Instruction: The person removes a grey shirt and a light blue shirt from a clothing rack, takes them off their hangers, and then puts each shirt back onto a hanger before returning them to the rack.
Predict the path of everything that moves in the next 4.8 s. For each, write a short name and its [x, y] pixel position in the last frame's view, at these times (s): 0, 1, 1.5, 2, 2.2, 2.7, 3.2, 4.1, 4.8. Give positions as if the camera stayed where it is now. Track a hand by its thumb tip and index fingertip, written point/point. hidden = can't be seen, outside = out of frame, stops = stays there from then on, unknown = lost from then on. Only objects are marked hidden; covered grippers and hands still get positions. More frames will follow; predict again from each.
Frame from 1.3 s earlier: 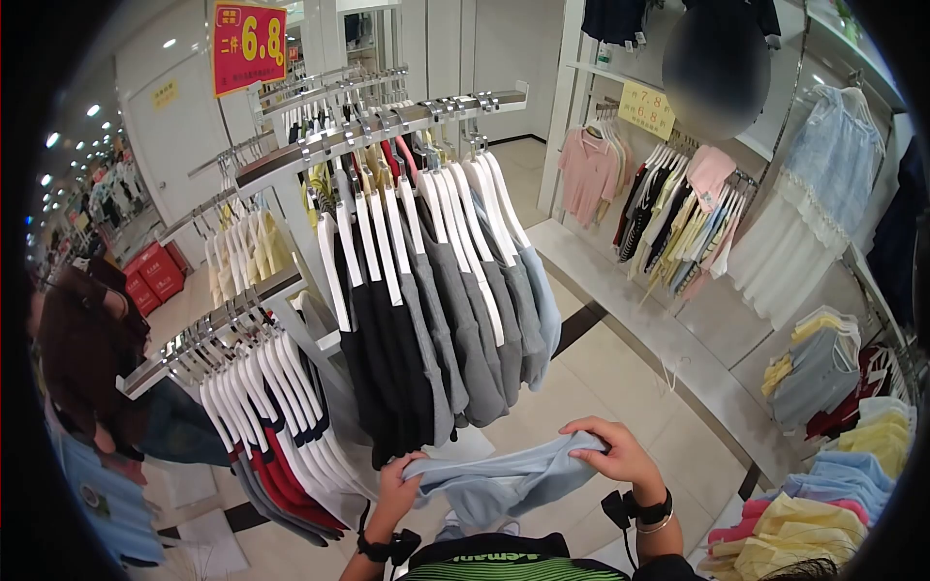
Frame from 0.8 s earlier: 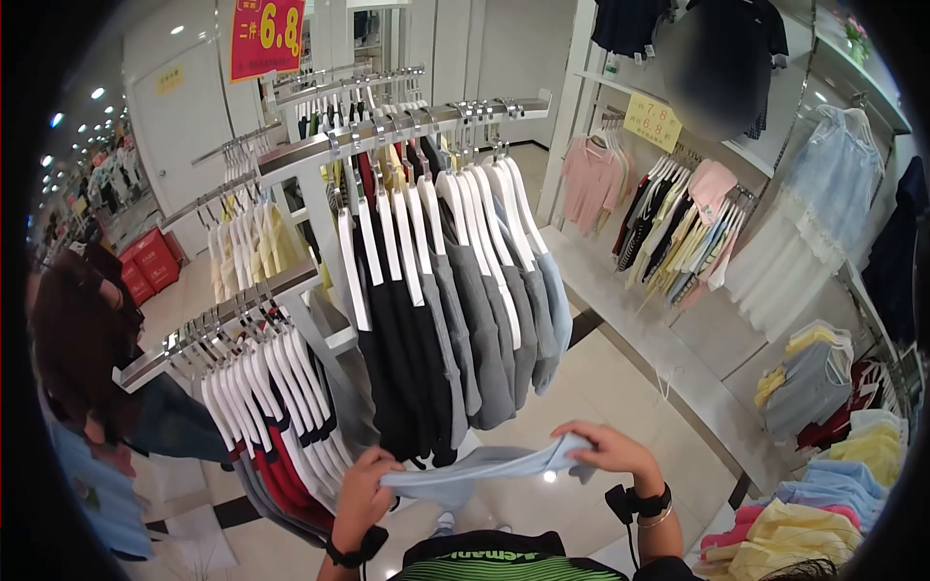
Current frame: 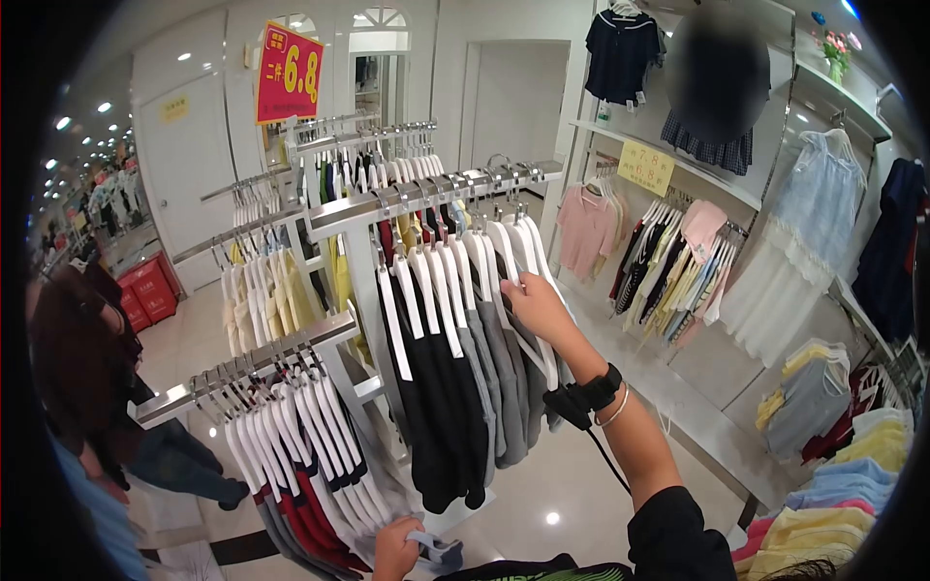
light blue shirt: [439, 553] [470, 544] [550, 529] [612, 530] [616, 530] [624, 517] [619, 532] [592, 526] [601, 545]
white plastic hanger: [517, 298] [571, 430] [628, 525] [637, 542] [634, 534] [642, 531] [645, 533] [627, 521] [610, 513]
left hand: [417, 529]/[423, 521] [452, 524]/[462, 520] [523, 511]/[530, 505] [597, 502]/[601, 498] [607, 503]/[612, 497] [628, 505]/[633, 503] [612, 512]/[623, 504] [625, 514]/[631, 500] [581, 516]/[578, 505]
right hand: [502, 283]/[516, 296] [570, 479]/[571, 476] [636, 558]/[637, 555] [655, 561]/[658, 556] [641, 550]/[643, 542] [643, 543]/[647, 532] [663, 549]/[665, 543] [626, 543]/[609, 547] [646, 528]/[675, 496]

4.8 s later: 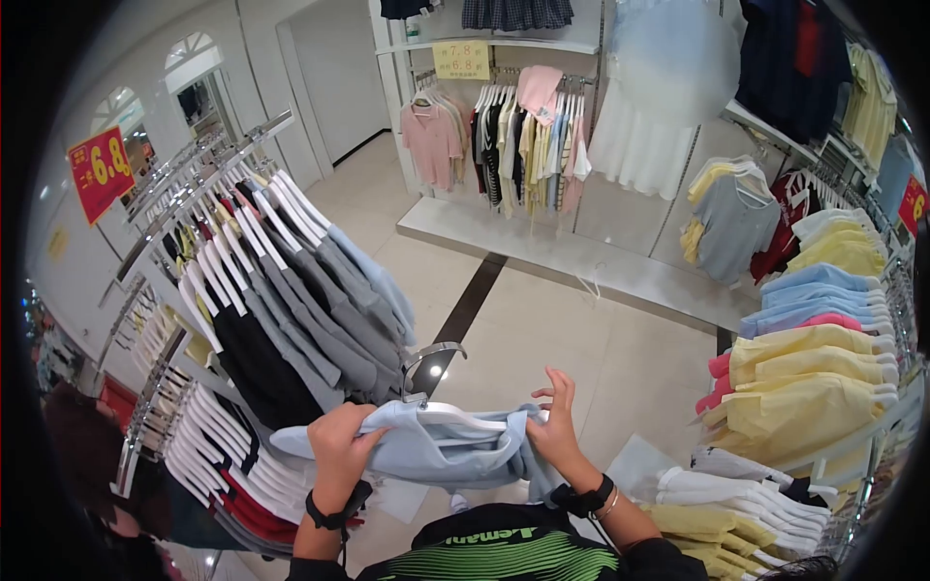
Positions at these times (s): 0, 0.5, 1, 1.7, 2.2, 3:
light blue shirt: [448, 453] [424, 443] [449, 445] [450, 437] [473, 444] [473, 462]
white plastic hanger: [439, 415] [426, 415] [469, 430] [499, 402] [470, 397] [473, 418]
left hand: [389, 427]/[374, 415] [381, 427]/[367, 415] [380, 444]/[363, 426] [369, 440]/[346, 406] [398, 440]/[386, 434] [392, 443]/[379, 437]
right hand: [523, 417]/[538, 373] [497, 447]/[493, 440] [503, 437]/[516, 429] [558, 410]/[565, 401] [555, 416]/[568, 401] [551, 451]/[552, 443]

